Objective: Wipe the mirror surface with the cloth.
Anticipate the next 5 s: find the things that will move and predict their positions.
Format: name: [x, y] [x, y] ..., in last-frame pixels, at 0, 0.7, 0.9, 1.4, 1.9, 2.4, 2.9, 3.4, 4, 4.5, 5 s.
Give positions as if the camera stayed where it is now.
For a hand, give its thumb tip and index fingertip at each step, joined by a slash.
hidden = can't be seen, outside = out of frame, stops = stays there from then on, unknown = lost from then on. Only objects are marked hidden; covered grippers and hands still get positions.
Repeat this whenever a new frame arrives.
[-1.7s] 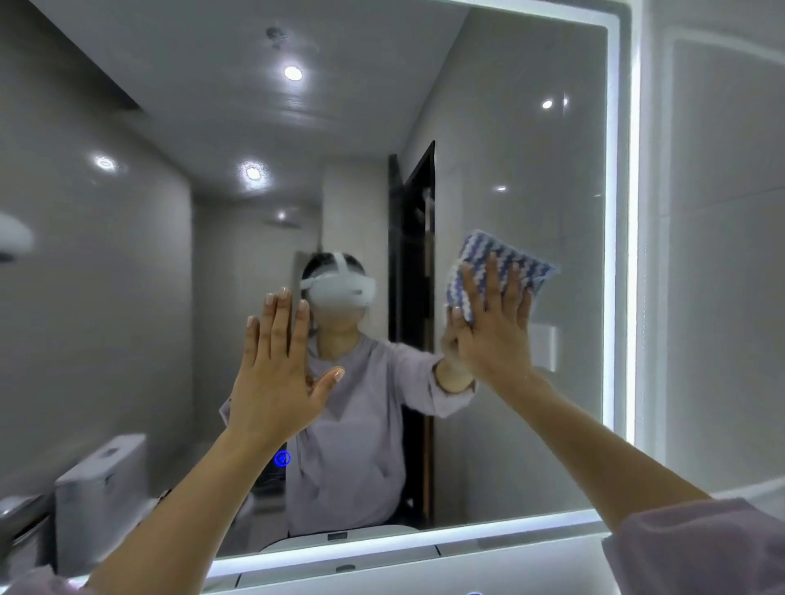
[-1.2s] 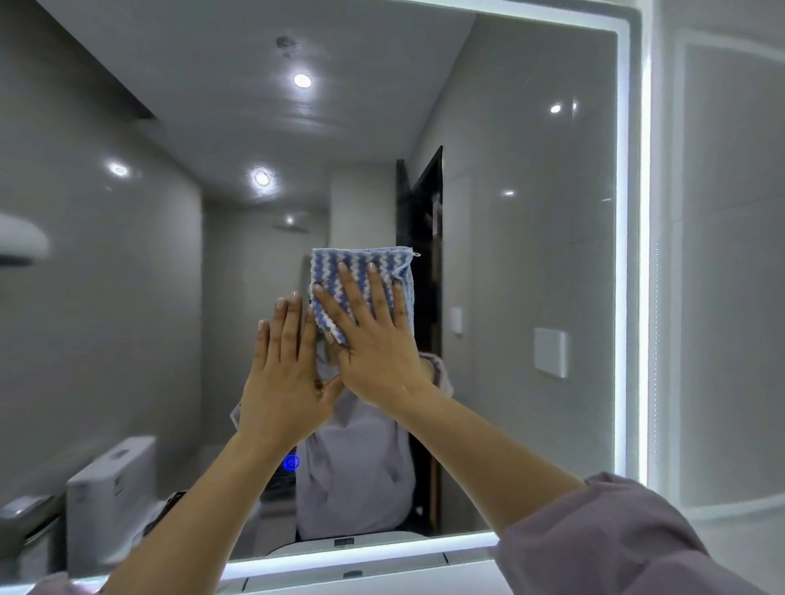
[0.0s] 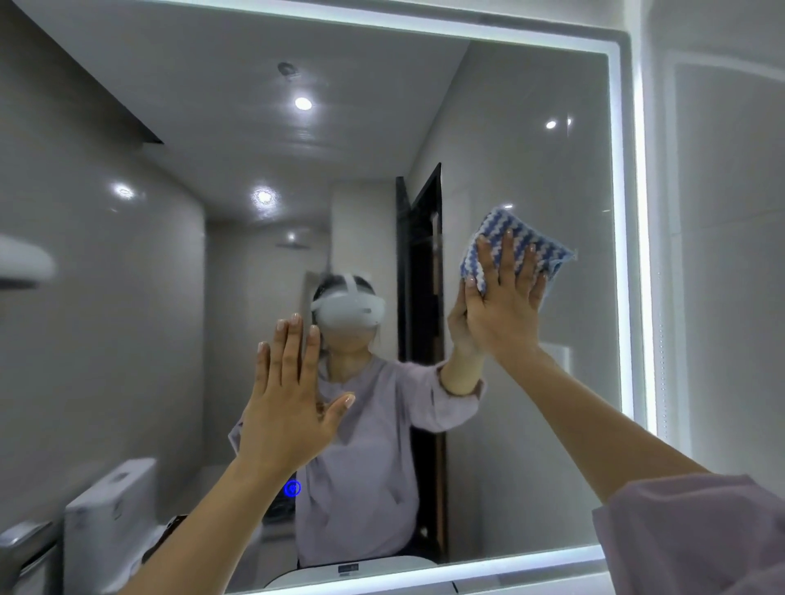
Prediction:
blue and white zigzag cloth: [514, 259] [335, 252] [367, 240] [532, 224] [522, 225] [322, 213] [419, 173] [548, 180] [310, 214] [275, 217] [490, 160]
right hand: [467, 278]/[490, 239] [317, 293]/[299, 251] [347, 279]/[333, 236] [495, 249]/[504, 209] [476, 248]/[491, 204] [292, 252]/[281, 202] [389, 205]/[388, 162] [508, 200]/[529, 161] [277, 252]/[273, 200] [263, 261]/[237, 222] [458, 183]/[462, 146]

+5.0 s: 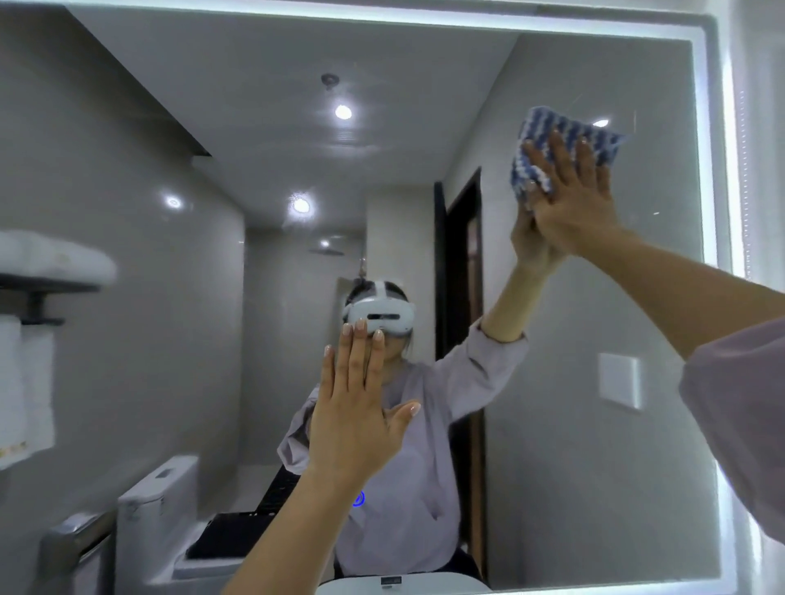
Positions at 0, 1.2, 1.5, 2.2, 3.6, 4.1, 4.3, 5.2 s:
blue and white zigzag cloth: [563, 157] [501, 254] [620, 248] [631, 252] [692, 183] [656, 184] [566, 194] [703, 159]
left hand: [418, 397]/[372, 332] [417, 402]/[374, 333] [418, 403]/[374, 336] [432, 401]/[364, 341] [536, 365]/[486, 302] stops
right hand: [526, 182]/[530, 143] [483, 291]/[474, 250] [585, 270]/[601, 229] [590, 283]/[596, 236] [649, 207]/[661, 164] [604, 208]/[623, 164] [528, 228]/[528, 179] [664, 186]/[673, 145]

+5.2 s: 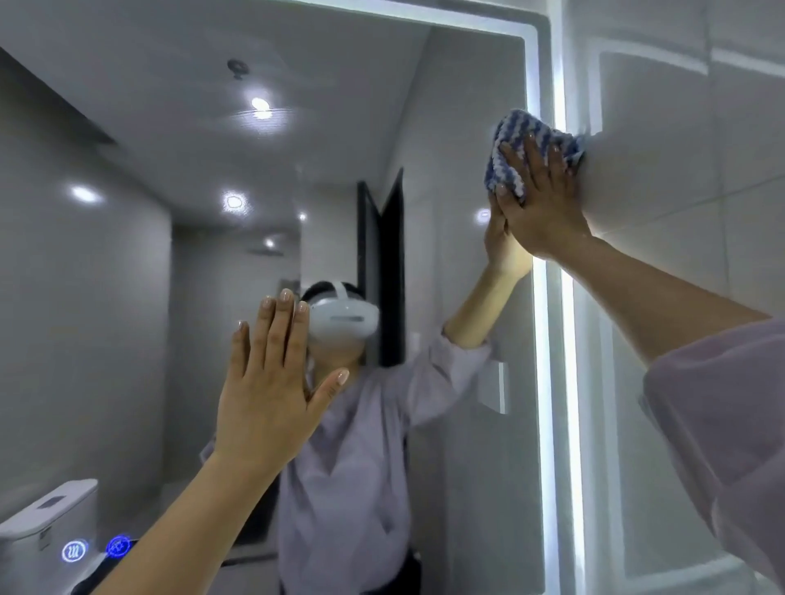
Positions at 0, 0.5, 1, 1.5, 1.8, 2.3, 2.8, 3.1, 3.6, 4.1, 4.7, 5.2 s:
blue and white zigzag cloth: [531, 158] [451, 224] [410, 273] [523, 278] [534, 282] [442, 360] [431, 404] [517, 406] [516, 409] [374, 468] [408, 463] [540, 441]
right hand: [498, 185]/[507, 143] [405, 256]/[414, 205] [382, 315]/[371, 267] [489, 307]/[494, 262] [498, 311]/[509, 268] [401, 400]/[405, 344] [416, 447]/[397, 401] [492, 437]/[486, 392] [476, 434]/[484, 391] [337, 518]/[333, 457] [385, 510]/[376, 457] [512, 468]/[509, 418]

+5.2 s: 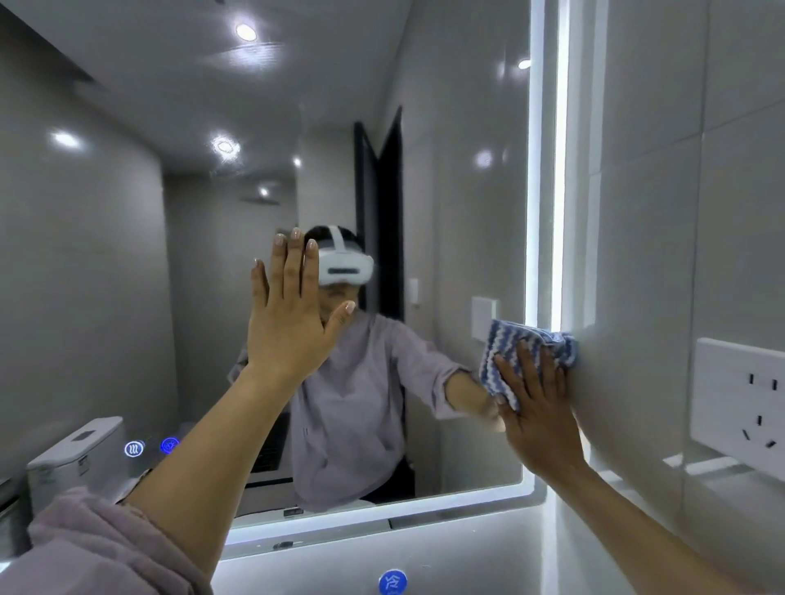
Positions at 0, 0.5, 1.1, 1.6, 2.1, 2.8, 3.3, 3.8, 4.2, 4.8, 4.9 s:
blue and white zigzag cloth: [525, 363] [514, 368] [372, 415] [375, 417] [525, 400] [394, 474] [388, 474] [483, 458] [520, 455] [527, 329] [527, 298]
right hand: [500, 386]/[499, 345] [478, 386]/[499, 346] [349, 460]/[337, 410] [361, 458]/[345, 416] [497, 422]/[498, 381] [360, 517]/[363, 469] [360, 515]/[357, 471] [458, 490]/[458, 448] [498, 481]/[511, 441] [496, 352]/[513, 311] [503, 324]/[514, 289]

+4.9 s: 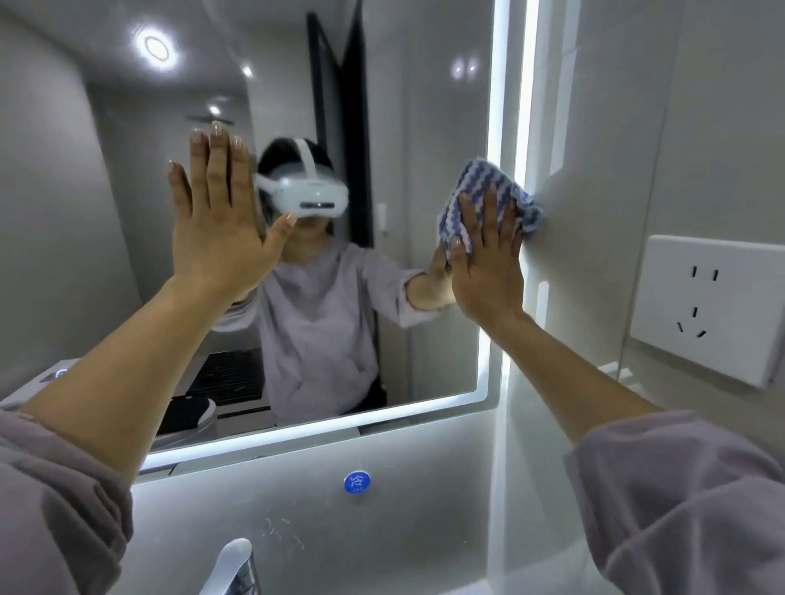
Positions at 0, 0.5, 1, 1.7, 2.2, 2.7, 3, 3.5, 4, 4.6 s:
blue and white zigzag cloth: [487, 207] [486, 235] [479, 367] [486, 251] [493, 114] [499, 39] [478, 36] [304, 42] [456, 31] [460, 92]
right hand: [460, 235]/[474, 198] [462, 263]/[475, 227] [460, 395]/[464, 355] [457, 276]/[468, 237] [457, 149]/[474, 97] [459, 71]/[479, 15] [425, 67]/[450, 8] [272, 94]/[257, 23] [421, 80]/[426, 21] [419, 134]/[427, 71]

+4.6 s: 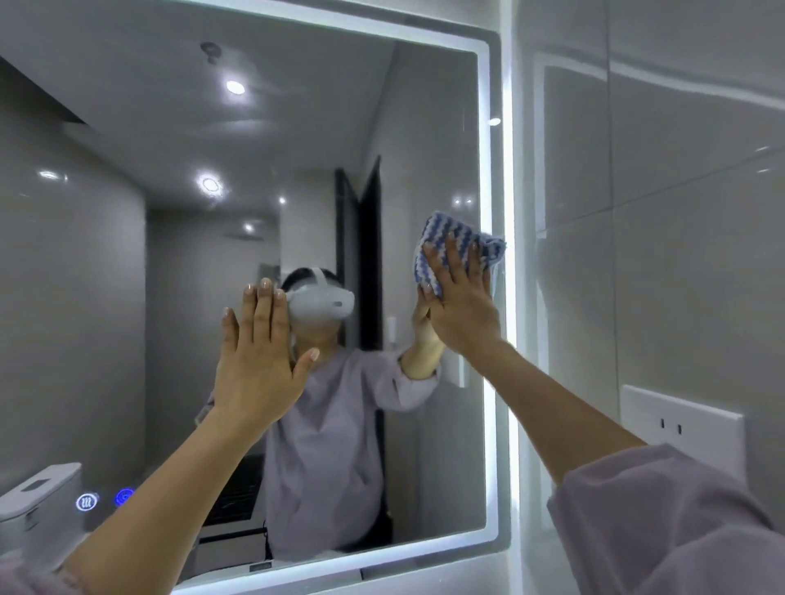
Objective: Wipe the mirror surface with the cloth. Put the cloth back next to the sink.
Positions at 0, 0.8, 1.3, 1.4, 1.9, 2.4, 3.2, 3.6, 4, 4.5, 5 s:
blue and white zigzag cloth: [456, 256] [407, 495] outside outside outside outside outside outside outside outside outside
left hand: [317, 344]/[270, 289] [292, 564]/[313, 548] outside outside outside outside outside outside outside outside outside
right hand: [424, 285]/[431, 242] [447, 454]/[402, 455] outside outside outside outside outside outside outside outside outside

